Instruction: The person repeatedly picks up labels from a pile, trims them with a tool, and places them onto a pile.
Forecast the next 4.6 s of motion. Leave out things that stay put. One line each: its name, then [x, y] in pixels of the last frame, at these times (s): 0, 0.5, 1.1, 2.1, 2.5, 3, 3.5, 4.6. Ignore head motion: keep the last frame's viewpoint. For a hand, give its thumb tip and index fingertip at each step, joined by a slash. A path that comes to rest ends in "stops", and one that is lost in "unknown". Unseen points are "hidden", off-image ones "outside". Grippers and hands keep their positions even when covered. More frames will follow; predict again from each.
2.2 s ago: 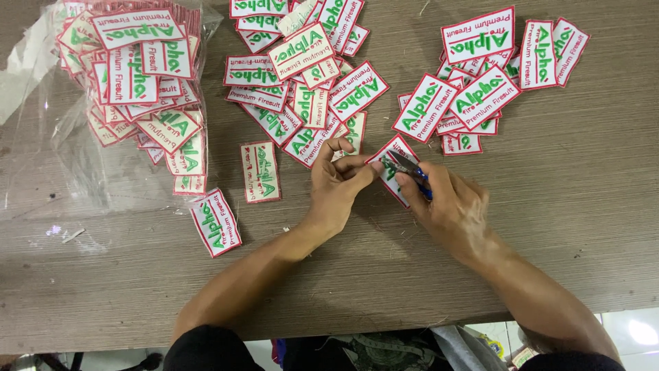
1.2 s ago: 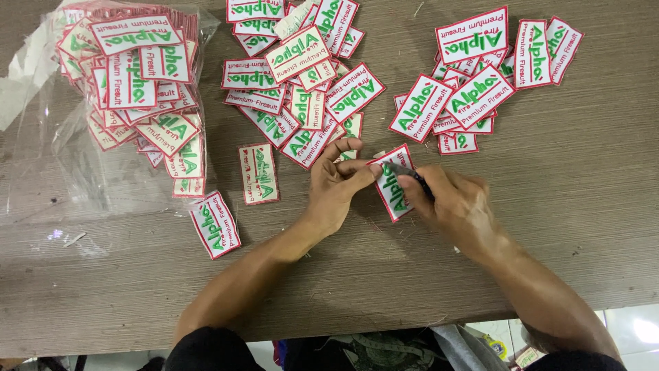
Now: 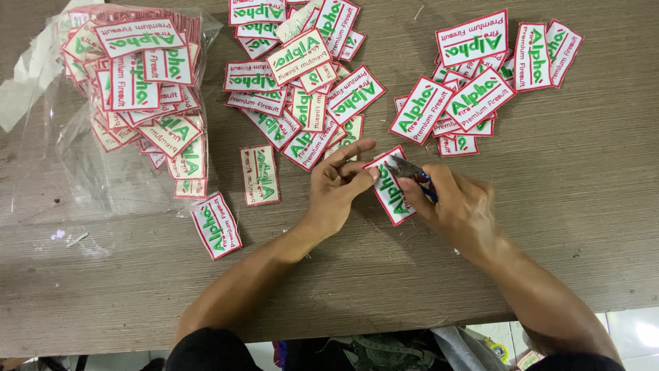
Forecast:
blue-handled thread snips: [417, 176] [424, 176] [415, 181] [438, 175] [450, 166] [438, 167] [421, 183] [424, 185]
red-bordered Alpha label: [394, 185] [397, 191] [393, 191] [403, 186] [400, 183] [392, 171] [376, 162] [377, 171]
left hand: [380, 172]/[372, 141] [382, 173]/[377, 141] [382, 175]/[372, 140] [394, 193]/[395, 183] [390, 188]/[392, 181] [384, 174]/[384, 179] [372, 168]/[367, 157] [387, 185]/[379, 165]
right hand: [403, 182]/[426, 177] [413, 175]/[420, 180] [401, 185]/[419, 186] [408, 174]/[422, 175] [407, 189]/[423, 167] [417, 170]/[423, 184] [407, 185]/[421, 176] [406, 185]/[410, 179]

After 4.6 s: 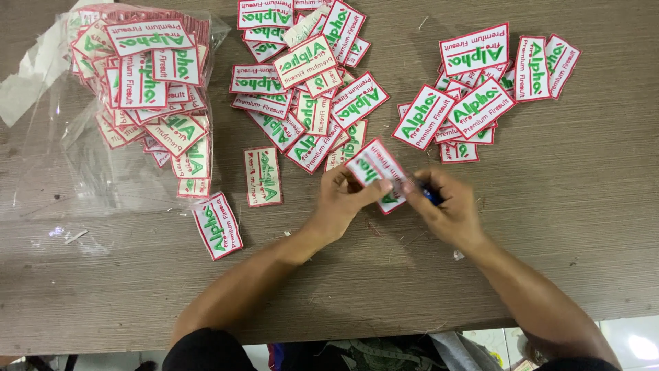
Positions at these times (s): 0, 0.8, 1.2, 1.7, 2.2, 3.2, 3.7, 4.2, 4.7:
blue-handled thread snips: [426, 191] [422, 176] [421, 179] [422, 186] [431, 189] [426, 179] [423, 187] [425, 186] [440, 181]
red-bordered Alpha label: [380, 175] [377, 174] [380, 179] [383, 179] [382, 166] [365, 165] [367, 163] [372, 166] [381, 160]
left hand: [390, 189]/[382, 169] [391, 179]/[388, 188] [385, 184]/[382, 196] [388, 186]/[383, 195] [384, 177]/[386, 186] [385, 185]/[379, 173] [384, 180]/[378, 167] [389, 179]/[385, 174] [390, 179]/[389, 177]
right hand: [408, 190]/[412, 184] [410, 177]/[425, 162] [411, 180]/[423, 166] [408, 188]/[423, 179] [412, 184]/[419, 181] [409, 181]/[430, 171] [408, 187]/[426, 180] [411, 186]/[425, 184] [426, 183]/[437, 171]

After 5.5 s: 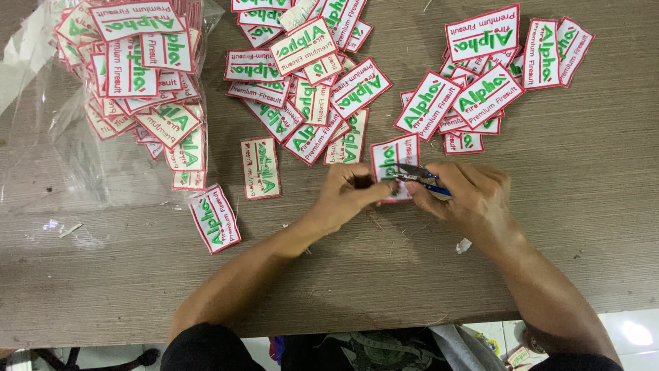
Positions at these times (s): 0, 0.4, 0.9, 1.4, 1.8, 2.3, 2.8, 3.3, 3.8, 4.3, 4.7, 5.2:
blue-handled thread snips: [424, 178] [431, 178] [435, 180] [438, 178] [457, 158] [451, 161] [448, 160] [448, 159] [445, 162] [469, 129] [498, 123] [498, 136]
red-bordered Alpha label: [396, 168] [397, 159] [397, 156] [394, 155] [404, 162] [401, 157] [402, 157] [402, 154] [402, 153] [433, 121] [462, 108] [462, 108]
left hand: [391, 190]/[386, 192] [390, 179]/[393, 161] [393, 178]/[389, 146] [395, 179]/[390, 145] [400, 181]/[394, 144] [393, 177]/[386, 138] [391, 176]/[386, 137] [388, 175]/[383, 136] [392, 174]/[383, 135] [388, 179]/[391, 153] [381, 182]/[386, 173] [349, 249]/[342, 238]
right hand: [410, 180]/[429, 173] [417, 180]/[432, 167] [421, 180]/[437, 174] [419, 180]/[435, 172] [439, 161]/[448, 151] [432, 151]/[432, 157] [434, 150]/[429, 160] [434, 152]/[428, 161] [431, 153]/[424, 162] [451, 130]/[451, 149] [474, 122]/[473, 141] [483, 130]/[465, 133]

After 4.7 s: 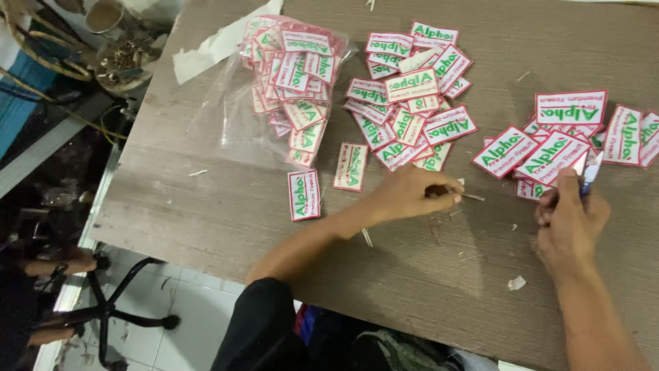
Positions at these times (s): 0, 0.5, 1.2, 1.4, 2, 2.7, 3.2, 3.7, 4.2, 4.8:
blue-handled thread snips: [588, 175] [585, 187] [533, 205] [522, 213] [500, 214] [537, 198] [492, 188] [518, 180] [524, 182] [470, 235]
red-bordered Alpha label: [351, 166] [351, 166] [366, 190] [368, 196] [453, 193] [470, 189] [455, 156] [466, 164] [469, 165] [450, 181]
left hand: [457, 199]/[462, 194] [409, 253]/[401, 244] [363, 215]/[365, 173] [364, 215]/[370, 193] [436, 197]/[442, 192] [464, 187]/[460, 185] [440, 154]/[440, 166] [434, 157]/[436, 156] [435, 157]/[434, 151] [441, 172]/[443, 156]
right hand: [561, 169]/[556, 187] [570, 178]/[547, 178] [519, 197]/[512, 193] [507, 201]/[502, 201] [469, 217]/[476, 184] [499, 182]/[504, 178] [463, 190]/[466, 195] [487, 174]/[490, 180] [503, 172]/[498, 184] [450, 219]/[448, 210]

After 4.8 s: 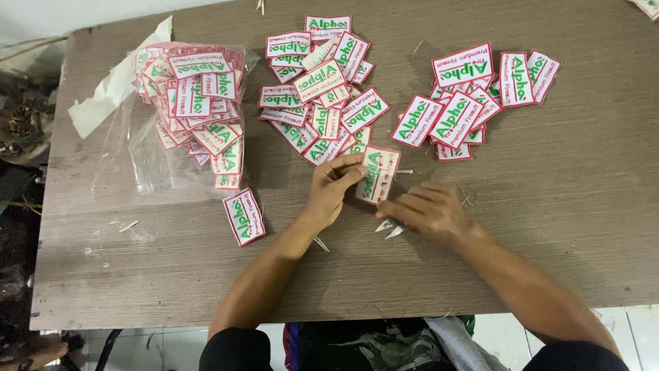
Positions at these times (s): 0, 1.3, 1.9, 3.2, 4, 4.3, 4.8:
blue-handled thread snips: [404, 222] [426, 179] [415, 179] [408, 187] [415, 233] [409, 210] [409, 220]
red-bordered Alpha label: [377, 175] [391, 184] [386, 175] [372, 159] [372, 156] [381, 166] [378, 159]
left hand: [367, 169]/[365, 153] [387, 198]/[389, 185] [377, 187]/[380, 174] [370, 171]/[372, 167] [369, 169]/[371, 171] [378, 179]/[375, 184] [373, 171]/[369, 181]
right hand: [382, 212]/[380, 203] [415, 184]/[424, 167] [406, 181]/[417, 170] [398, 188]/[410, 181] [391, 232]/[396, 224] [406, 191]/[391, 181] [400, 197]/[390, 189]

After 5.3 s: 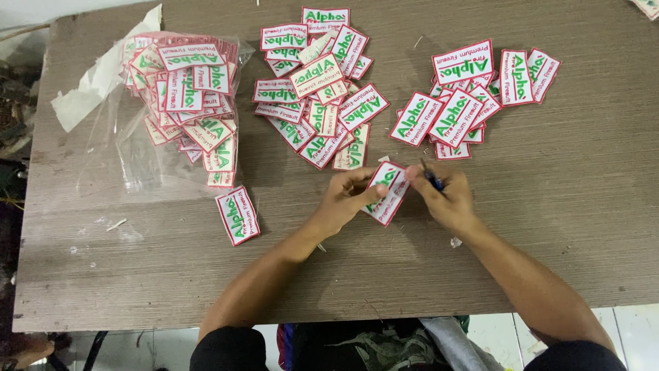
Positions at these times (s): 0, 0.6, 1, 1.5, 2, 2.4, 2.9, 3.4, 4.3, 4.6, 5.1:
blue-handled thread snips: [432, 177] [444, 171] [464, 158] [431, 180] [433, 183] [417, 184] [426, 177] [437, 176] [444, 170] [440, 173] [484, 140]
red-bordered Alpha label: [385, 193] [379, 194] [382, 199] [378, 193] [380, 194] [376, 192] [376, 192] [392, 190] [395, 166] [392, 165] [454, 108]
left hand: [391, 189]/[392, 175] [379, 179]/[381, 180] [380, 184]/[384, 186] [380, 177]/[382, 177] [378, 177]/[379, 177] [372, 177]/[374, 180] [373, 178]/[374, 180] [393, 212]/[392, 195] [375, 178]/[379, 174] [356, 160]/[375, 168] [323, 153]/[345, 153]
right hand: [411, 172]/[409, 179] [412, 186]/[416, 169] [441, 156]/[448, 177] [415, 178]/[424, 195] [415, 173]/[425, 193] [401, 183]/[418, 174] [413, 177]/[428, 174] [415, 173]/[418, 177] [427, 169]/[432, 176] [420, 173]/[426, 181] [457, 141]/[450, 144]

